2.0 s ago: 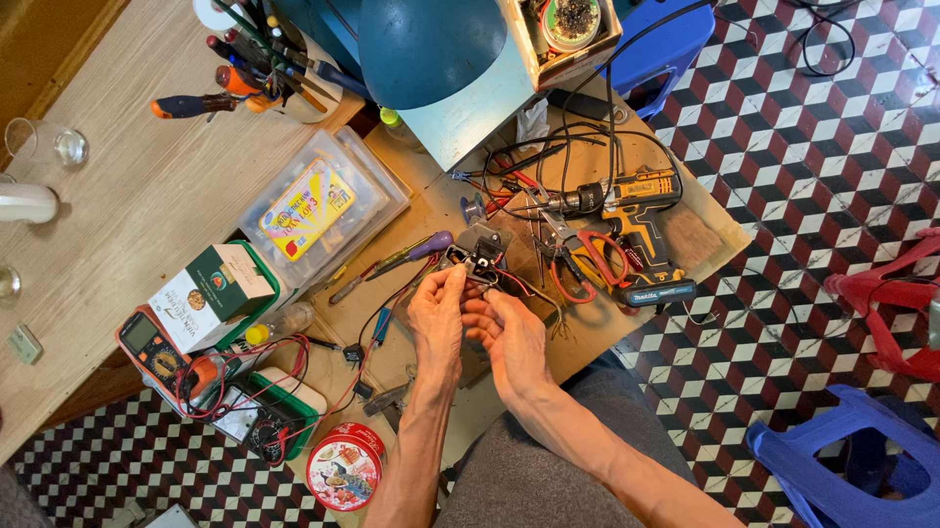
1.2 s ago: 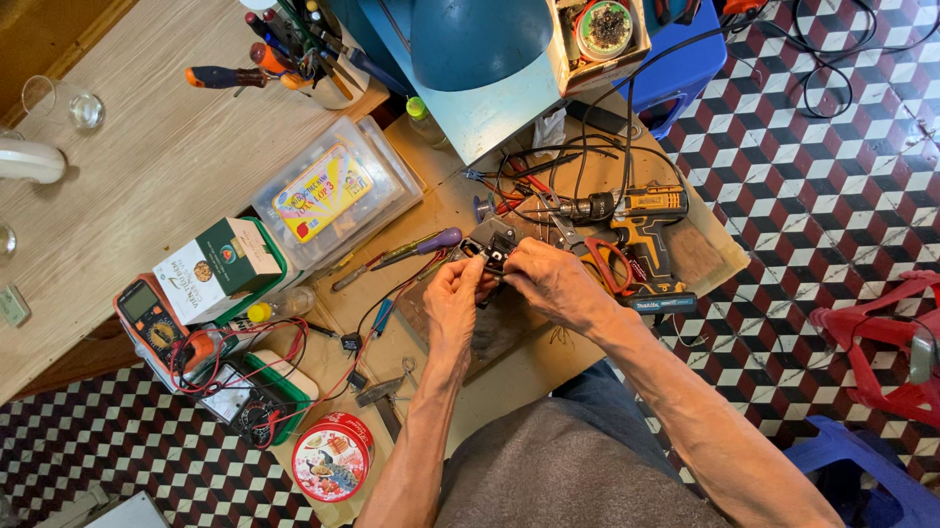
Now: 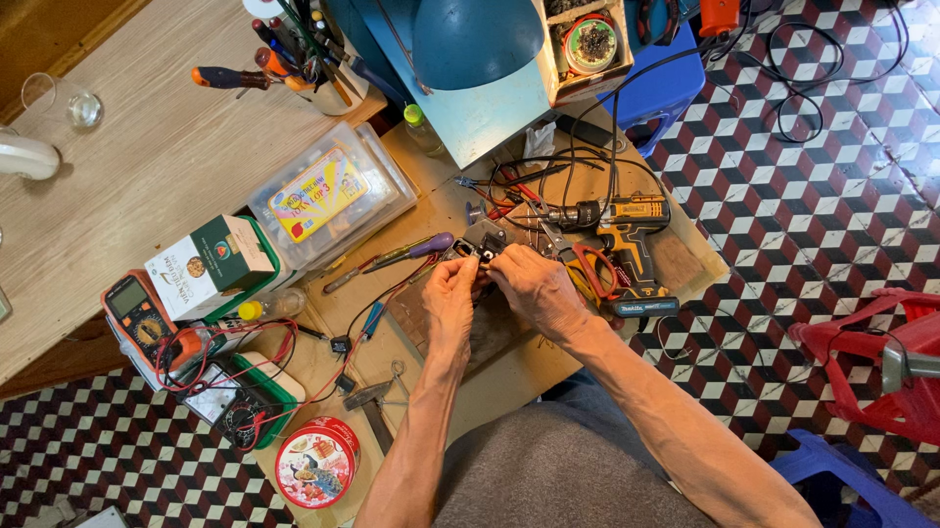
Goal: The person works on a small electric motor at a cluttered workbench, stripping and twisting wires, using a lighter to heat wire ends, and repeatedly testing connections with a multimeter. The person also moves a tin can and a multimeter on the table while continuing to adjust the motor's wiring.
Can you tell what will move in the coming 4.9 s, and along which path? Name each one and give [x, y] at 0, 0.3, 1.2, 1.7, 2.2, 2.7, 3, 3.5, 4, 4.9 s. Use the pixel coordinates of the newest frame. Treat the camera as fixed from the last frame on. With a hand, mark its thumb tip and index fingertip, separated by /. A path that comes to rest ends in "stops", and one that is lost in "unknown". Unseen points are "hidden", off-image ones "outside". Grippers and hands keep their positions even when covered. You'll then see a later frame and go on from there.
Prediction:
small electric motor with wires: [483, 251] [483, 250] [486, 248] [483, 248] [484, 251] [481, 251] [482, 252] [482, 254] [480, 254] [455, 265]
left hand: [470, 261]/[475, 264] [471, 261]/[477, 264] [477, 261]/[482, 264] [475, 260]/[481, 264] [476, 261]/[484, 267] [471, 258]/[484, 263] [491, 273]/[494, 267] [491, 269]/[488, 273] [499, 276]/[491, 268] [503, 269]/[479, 261]
right hand: [495, 277]/[498, 270] [499, 276]/[501, 267] [488, 274]/[495, 268] [487, 273]/[494, 268] [491, 278]/[491, 267] [513, 282]/[514, 270] [512, 283]/[513, 271] [510, 285]/[512, 270] [509, 285]/[511, 273] [474, 237]/[488, 242]

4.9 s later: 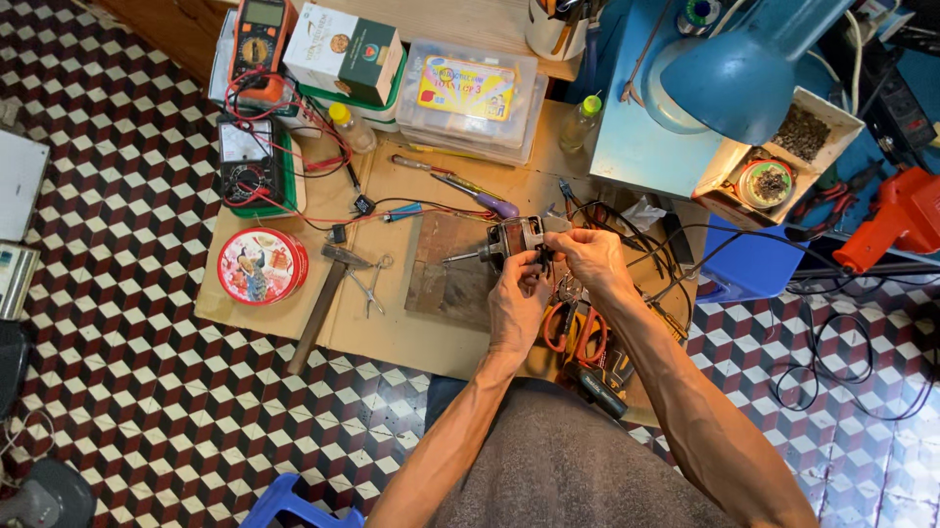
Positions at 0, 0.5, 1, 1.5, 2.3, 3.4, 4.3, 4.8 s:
small electric motor with wires: [514, 241] [519, 245] [522, 247] [522, 248] [521, 244] [524, 243] [527, 244] [536, 245]
left hand: [546, 278]/[534, 255] [543, 273]/[540, 261] [555, 276]/[549, 270] [564, 275]/[548, 265] [554, 270]/[541, 269] stops
right hand: [548, 235]/[553, 250] [563, 239]/[568, 251] [564, 240]/[567, 253] [560, 240]/[564, 257] [558, 240]/[558, 245] [557, 239]/[558, 246] [561, 238]/[558, 245] [590, 293]/[575, 296]

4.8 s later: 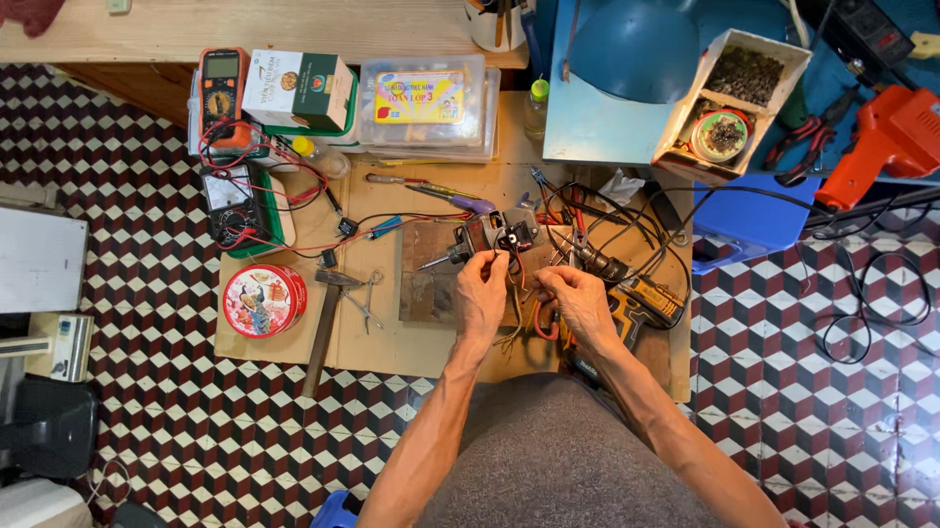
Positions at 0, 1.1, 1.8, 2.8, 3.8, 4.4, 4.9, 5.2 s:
right hand: [546, 274]/[535, 280] [514, 258]/[509, 263] [513, 260]/[506, 263] [513, 261]/[507, 266] [512, 262]/[507, 265] [504, 256]/[502, 261] stops

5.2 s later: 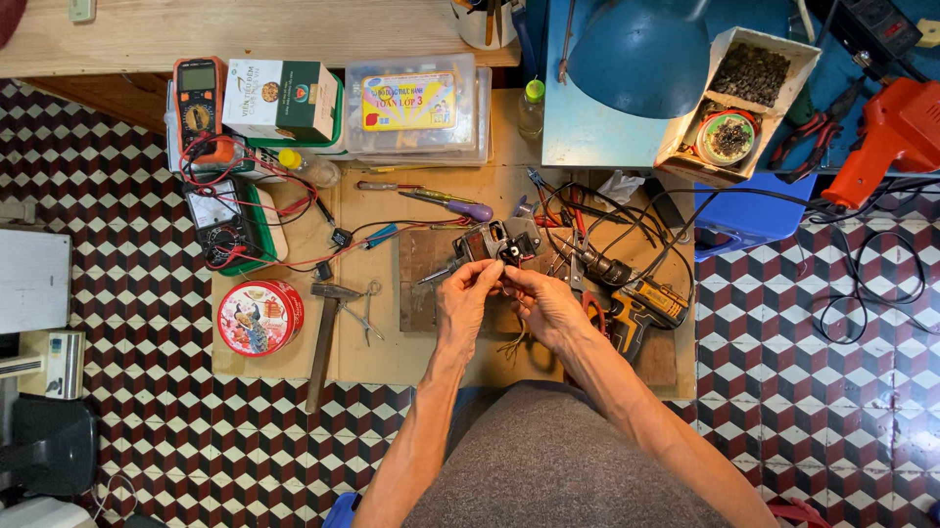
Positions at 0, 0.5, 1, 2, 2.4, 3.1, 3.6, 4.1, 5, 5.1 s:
left hand: [497, 265]/[499, 264] [494, 266]/[496, 266] [492, 266]/[494, 269] [497, 273]/[500, 267] [505, 276]/[506, 266] [505, 273]/[505, 272] [503, 270]/[501, 269] [490, 287]/[504, 289] [509, 285]/[519, 284] [513, 290]/[520, 291]
right hand: [513, 270]/[508, 273] [509, 269]/[502, 274] [512, 269]/[509, 274] [519, 268]/[513, 271] [519, 268]/[517, 272] [522, 270]/[517, 273] [520, 269]/[515, 272] [538, 285]/[535, 288] [537, 288]/[532, 295] [538, 289]/[534, 296]

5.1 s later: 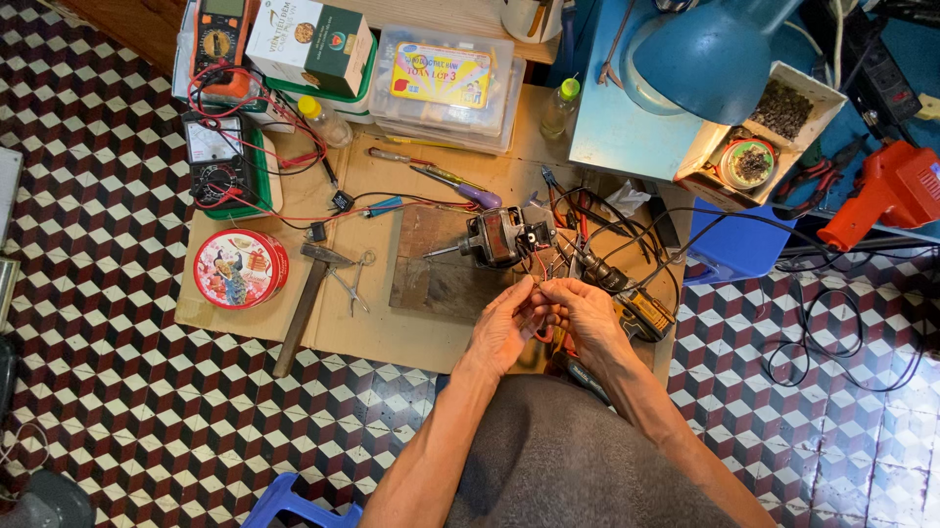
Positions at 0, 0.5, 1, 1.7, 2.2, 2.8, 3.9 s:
left hand: [523, 282]/[529, 285] [533, 282]/[536, 287] [528, 287]/[527, 286] [553, 289]/[534, 274] [543, 291]/[526, 274] [545, 296]/[525, 274] [534, 280]/[532, 274]
right hand: [549, 285]/[544, 291] [565, 268]/[554, 275] [547, 261]/[547, 268] [551, 264]/[549, 266] [551, 263]/[549, 267] [549, 262]/[547, 264] [564, 270]/[554, 279]

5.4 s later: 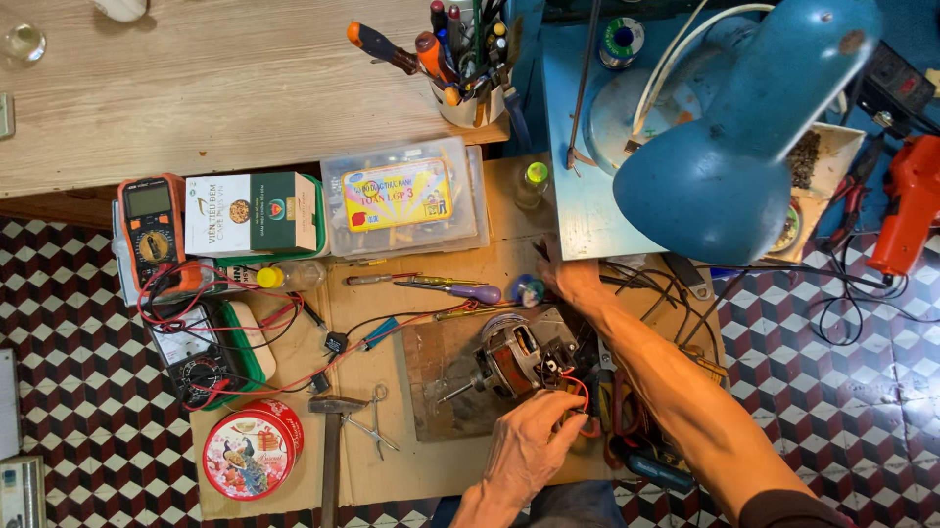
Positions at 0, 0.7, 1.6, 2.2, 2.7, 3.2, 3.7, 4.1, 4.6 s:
orange-handled cutting pliers: hidden [657, 494] [616, 481] [630, 483] [599, 442] stops
left hand: [580, 420]/[574, 402] [635, 508]/[630, 494] outside/[592, 527] [573, 477]/[567, 454] [585, 424]/[584, 408] [588, 417]/[585, 409] stops
right hand: [543, 261]/[543, 244] [687, 493]/[701, 452] [600, 502]/[586, 482] [612, 489]/[593, 482] [584, 465]/[579, 445] [586, 462]/[608, 449] [583, 456]/[606, 454] stops

